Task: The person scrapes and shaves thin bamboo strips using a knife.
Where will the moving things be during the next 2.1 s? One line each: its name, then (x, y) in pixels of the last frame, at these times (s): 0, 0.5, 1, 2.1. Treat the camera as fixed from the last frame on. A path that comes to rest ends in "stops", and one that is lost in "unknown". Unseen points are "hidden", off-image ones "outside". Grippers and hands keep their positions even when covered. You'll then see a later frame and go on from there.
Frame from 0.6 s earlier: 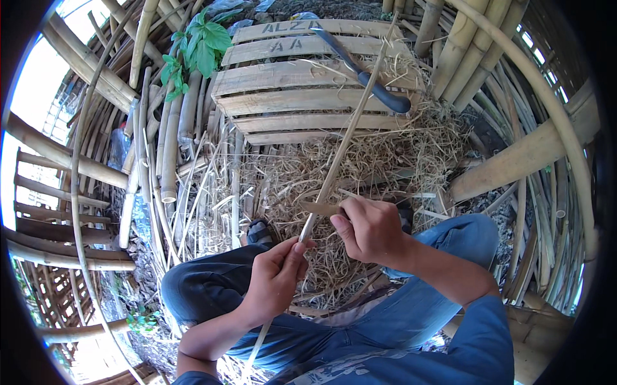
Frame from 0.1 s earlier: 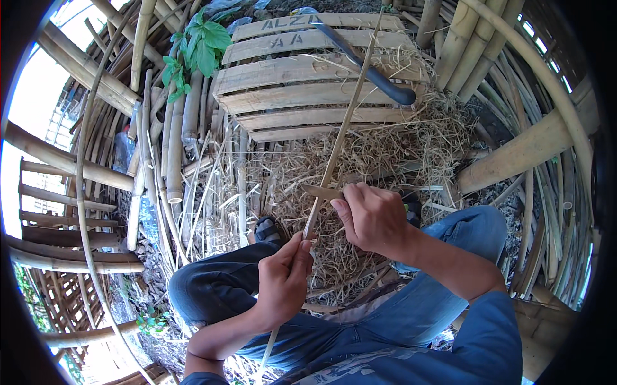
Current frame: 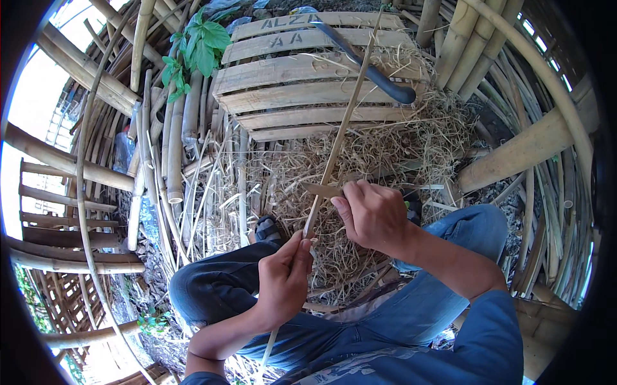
long thin bamboo strip: (327, 177) (339, 186) (335, 183) (332, 182)
small knife with brownish blade: (334, 192) (340, 188) (346, 180) (345, 172)

